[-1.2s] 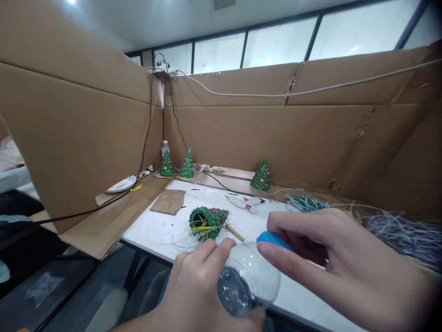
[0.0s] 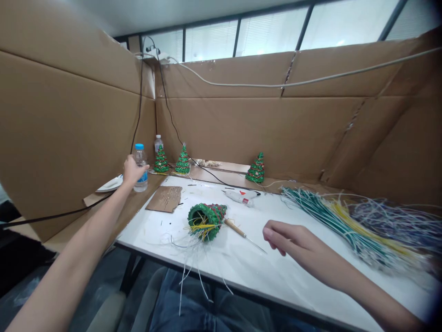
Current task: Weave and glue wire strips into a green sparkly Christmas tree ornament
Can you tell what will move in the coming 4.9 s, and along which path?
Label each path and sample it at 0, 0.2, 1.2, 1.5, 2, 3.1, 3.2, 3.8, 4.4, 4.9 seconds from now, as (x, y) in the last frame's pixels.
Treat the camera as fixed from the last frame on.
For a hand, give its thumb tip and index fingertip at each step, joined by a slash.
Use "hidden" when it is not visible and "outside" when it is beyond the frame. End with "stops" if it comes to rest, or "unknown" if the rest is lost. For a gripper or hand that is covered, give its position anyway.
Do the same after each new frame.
green Christmas tree ornament with loose wires: (206, 219) (206, 219) (208, 217) (207, 216) (206, 220) (204, 212) (203, 212) (197, 206) (198, 205) (200, 203)
right hand: (262, 230)/(275, 249) (247, 229)/(256, 244) (222, 220)/(224, 229) (223, 220)/(226, 230) (223, 209)/(227, 219) (199, 183)/(200, 191) (195, 182)/(197, 189) (185, 184)/(187, 187) (216, 201)/(206, 193) (197, 216)/(190, 207)

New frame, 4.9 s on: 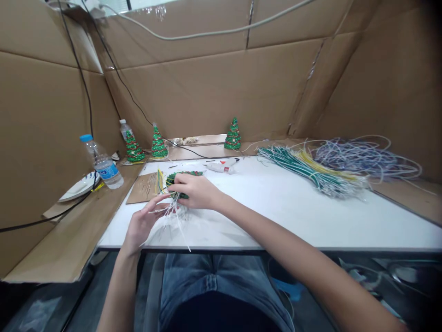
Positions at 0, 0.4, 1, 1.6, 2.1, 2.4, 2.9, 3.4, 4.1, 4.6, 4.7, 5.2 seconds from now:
left hand: (149, 204)/(169, 195) (163, 203)/(165, 198) (178, 204)/(178, 201) (186, 171)/(186, 177) (184, 173)/(182, 174) (183, 175)/(178, 172) (185, 180)/(184, 176) (187, 183)/(182, 181) (187, 184)/(182, 179) (186, 183)/(181, 178) (185, 183)/(181, 178) (185, 185)/(184, 174)
right hand: (179, 198)/(170, 192) (178, 197)/(174, 199) (180, 196)/(175, 196) (184, 176)/(183, 176) (180, 179)/(179, 177) (180, 179)/(182, 179) (183, 178)/(185, 177) (187, 183)/(184, 174) (185, 177)/(188, 174) (186, 180)/(187, 177) stops

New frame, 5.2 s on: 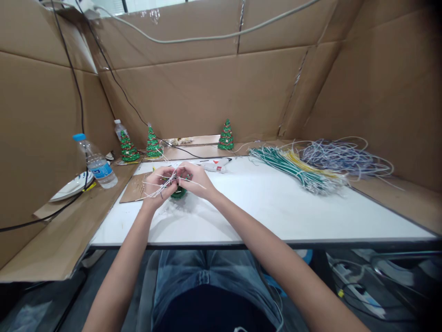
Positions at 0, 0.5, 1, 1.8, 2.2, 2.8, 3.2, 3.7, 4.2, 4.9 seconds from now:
left hand: (178, 183)/(176, 172) (177, 181)/(176, 172) (172, 177)/(171, 174) (179, 182)/(175, 178) (181, 183)/(177, 182) (173, 172)/(173, 173) (172, 172)/(173, 173) (174, 173)/(174, 177) (176, 176)/(175, 177) (179, 176)/(178, 177)
right hand: (179, 181)/(178, 177) (183, 180)/(179, 177) (195, 173)/(191, 172) (176, 176)/(176, 177) (176, 169)/(170, 162) (177, 172)/(182, 173) (171, 179)/(177, 182) (170, 179)/(177, 183) (172, 177)/(171, 173) (173, 171)/(170, 172)

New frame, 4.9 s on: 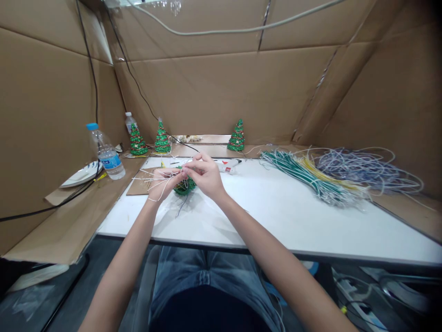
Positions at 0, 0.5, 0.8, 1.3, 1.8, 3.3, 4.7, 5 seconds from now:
right hand: (184, 168)/(181, 168) (185, 167)/(183, 167) (186, 165)/(184, 167) (187, 165)/(186, 166) (189, 162)/(189, 155) (184, 168)/(186, 170) (191, 171)/(190, 171) (193, 172)/(191, 174)

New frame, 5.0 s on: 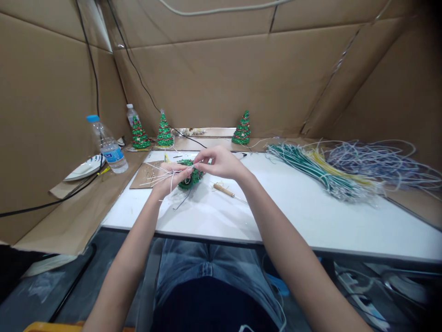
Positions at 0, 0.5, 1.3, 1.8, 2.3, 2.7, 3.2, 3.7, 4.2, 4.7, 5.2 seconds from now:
right hand: (198, 165)/(196, 168) (199, 164)/(197, 168) (195, 168)/(193, 171) (195, 168)/(193, 173) (176, 165)/(175, 169) (193, 165)/(194, 169) (196, 177)/(199, 180) (174, 191)/(177, 198) (185, 189)/(182, 192) (196, 166)/(196, 169) (192, 168)/(192, 173)

